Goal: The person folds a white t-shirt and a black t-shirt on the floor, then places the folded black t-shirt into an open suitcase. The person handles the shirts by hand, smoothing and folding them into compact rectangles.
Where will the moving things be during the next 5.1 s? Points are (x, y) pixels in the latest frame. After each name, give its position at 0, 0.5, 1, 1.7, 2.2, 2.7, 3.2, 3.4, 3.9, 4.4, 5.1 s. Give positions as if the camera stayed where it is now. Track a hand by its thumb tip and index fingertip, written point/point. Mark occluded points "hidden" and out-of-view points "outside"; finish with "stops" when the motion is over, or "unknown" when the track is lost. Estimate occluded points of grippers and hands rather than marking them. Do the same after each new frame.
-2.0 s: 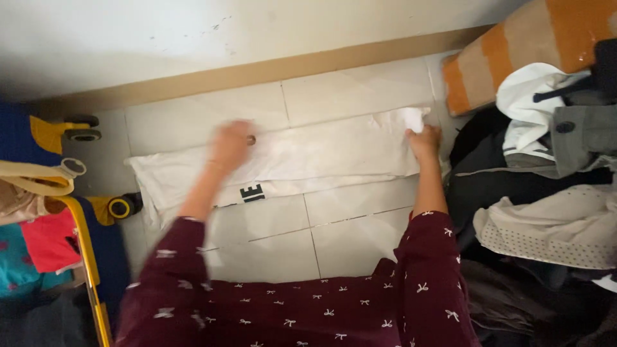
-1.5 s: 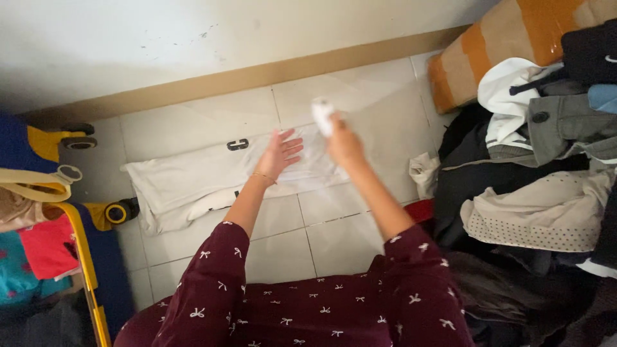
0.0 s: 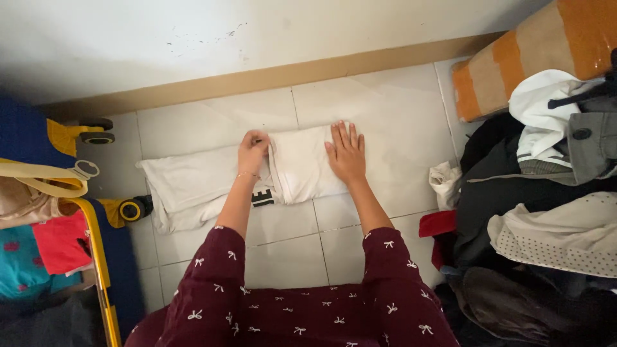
white t-shirt with black lettering: (260, 178) (258, 177) (250, 178) (254, 176) (274, 164) (267, 170) (296, 173) (308, 167) (299, 162) (307, 159) (309, 162)
left hand: (267, 139)/(266, 136) (269, 135)/(272, 138) (305, 160)/(303, 140) (296, 167)/(288, 145) (217, 170)/(170, 168) (162, 163)/(143, 152) (273, 138)/(267, 137) (278, 143)/(276, 133) (260, 201)/(249, 158) (255, 185)/(236, 154) (244, 148)/(243, 138)
right hand: (327, 143)/(335, 124) (326, 144)/(333, 125) (325, 144)/(334, 124) (343, 154)/(360, 148) (294, 165)/(318, 144) (387, 144)/(386, 141) (365, 134)/(354, 140) (338, 146)/(329, 149) (321, 159)/(322, 134) (342, 177)/(341, 147) (342, 128)/(340, 129)

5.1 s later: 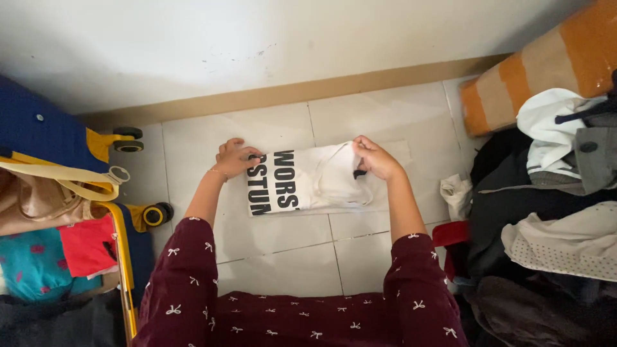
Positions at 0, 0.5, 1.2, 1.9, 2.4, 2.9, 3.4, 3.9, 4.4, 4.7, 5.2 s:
white t-shirt with black lettering: (320, 178) (328, 180) (303, 180) (311, 184) (316, 183) (317, 181) (318, 180) (290, 177) (305, 181) (303, 185) (281, 185)
left hand: (258, 163)/(257, 154) (265, 168)/(257, 158) (266, 213)/(258, 181) (248, 193)/(247, 164) (266, 186)/(257, 163) (253, 156)/(248, 153) (250, 182)/(250, 166) (281, 163)/(287, 137) (277, 187)/(282, 161) (274, 192)/(283, 165) (244, 193)/(252, 156)
right hand: (353, 146)/(351, 147) (340, 156)/(356, 140) (227, 150)/(230, 130) (315, 196)/(325, 165) (338, 198)/(338, 193) (321, 157)/(326, 160) (276, 168)/(286, 149) (334, 147)/(303, 147) (336, 172)/(344, 167) (326, 178)/(331, 173) (316, 171)/(318, 158)

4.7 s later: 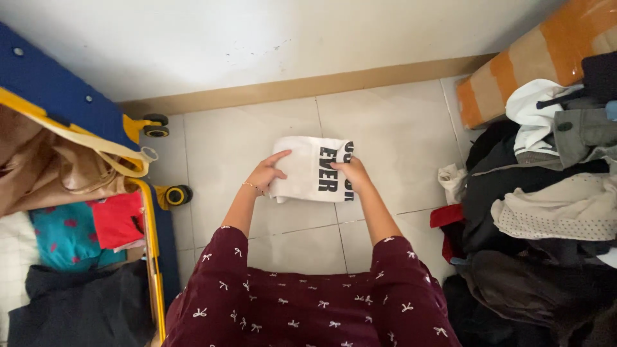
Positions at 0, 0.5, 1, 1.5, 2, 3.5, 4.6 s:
white t-shirt with black lettering: (310, 170) (290, 169) (274, 186) (229, 144) (231, 145) (218, 133) (218, 133)
left hand: (284, 177)/(292, 153) (258, 172)/(266, 138) (206, 168)/(199, 145) (205, 156)/(198, 153) (223, 162)/(215, 139) (509, 131)/(522, 107) outside
right hand: (332, 166)/(337, 162) (323, 154)/(325, 142) (280, 155)/(289, 131) (260, 167)/(264, 170) (259, 155)/(270, 141) outside outside

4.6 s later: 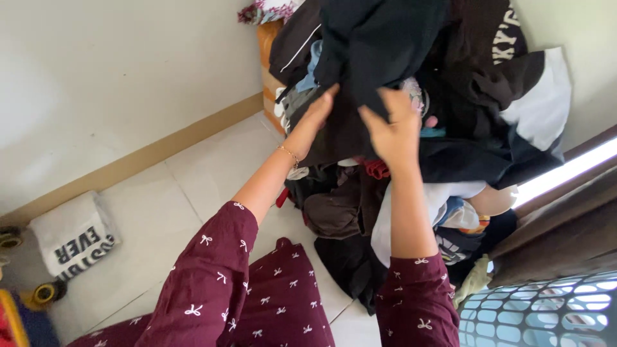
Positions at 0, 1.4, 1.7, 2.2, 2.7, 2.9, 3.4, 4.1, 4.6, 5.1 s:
black t-shirt with white and teal print: (345, 130) (256, 201) (250, 213) (218, 197) (112, 228) (104, 225) (143, 229) (153, 237) (206, 162) (255, 177)
dark navy long-sleeved sweater: (386, 43) (140, 235) (134, 238) (115, 247) (115, 247) (115, 247) (115, 247) (147, 199) (300, 72) (406, 62)
left hand: (324, 95)/(336, 88) (147, 216)/(129, 211) (179, 222)/(149, 208) (191, 204)/(155, 188) (89, 203)/(119, 182) (96, 209)/(120, 193) (132, 214)/(133, 206) (109, 225)/(112, 221) (158, 149)/(165, 142) (241, 150)/(240, 144)
right hand: (368, 106)/(383, 88) (256, 185)/(285, 170) (246, 207)/(278, 179) (216, 189)/(223, 162) (108, 221)/(91, 181) (110, 255)/(100, 203) (140, 215)/(134, 200) (185, 199)/(187, 194) (327, 36)/(337, 22) (436, 61)/(451, 40)

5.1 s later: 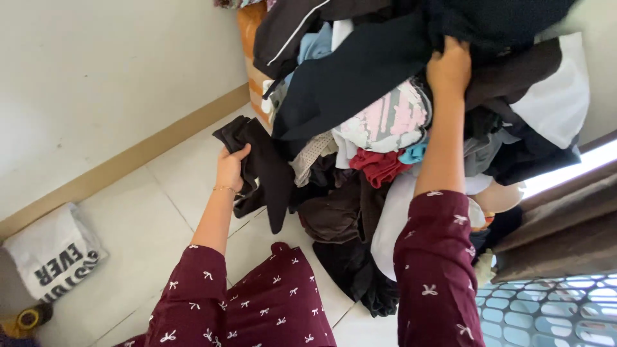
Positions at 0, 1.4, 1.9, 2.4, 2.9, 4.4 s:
black t-shirt with white and teal print: (262, 172) (194, 228) (198, 234) (181, 232) (135, 220) (50, 228)
dark navy long-sleeved sweater: (415, 48) (259, 131) stops
left hand: (248, 145)/(246, 139) (111, 240)/(113, 236) (157, 243)/(145, 240) (160, 210)/(162, 203) (78, 176)/(73, 163) outside
right hand: (444, 46)/(460, 24) (204, 184)/(207, 181) (191, 244)/(191, 221) (173, 219)/(175, 204) (164, 169)/(162, 163) (138, 230)/(137, 217)

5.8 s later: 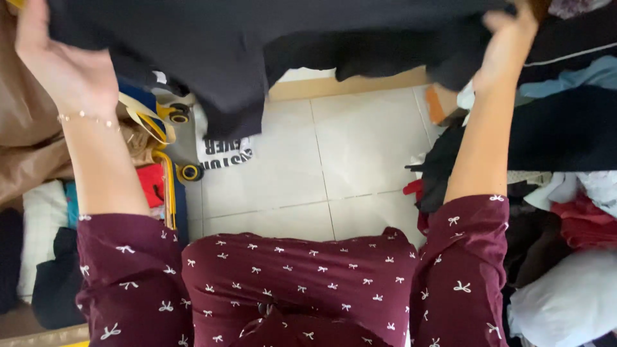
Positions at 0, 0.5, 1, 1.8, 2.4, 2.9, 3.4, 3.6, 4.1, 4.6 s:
black t-shirt with white and teal print: (260, 43) (300, 155) (304, 182) (303, 204) (301, 216) (300, 191) (301, 184) (301, 181) (303, 195) (304, 201)
left hand: (63, 11)/(76, 8) (205, 170)/(195, 170) (235, 152)/(209, 146) (214, 205)/(216, 204) (228, 156)/(216, 154) (188, 129)/(176, 128) (196, 98)/(194, 103) (181, 123)/(182, 124) (189, 183)/(193, 177) (206, 154)/(194, 159)
right hand: (485, 25)/outside (402, 182)/(402, 172) (338, 182)/(338, 158) (352, 206)/(350, 207) (350, 165)/(364, 143) (408, 141)/(412, 139) (416, 116)/(425, 115) (418, 123)/(416, 117) (419, 154)/(413, 152) (358, 159)/(367, 148)

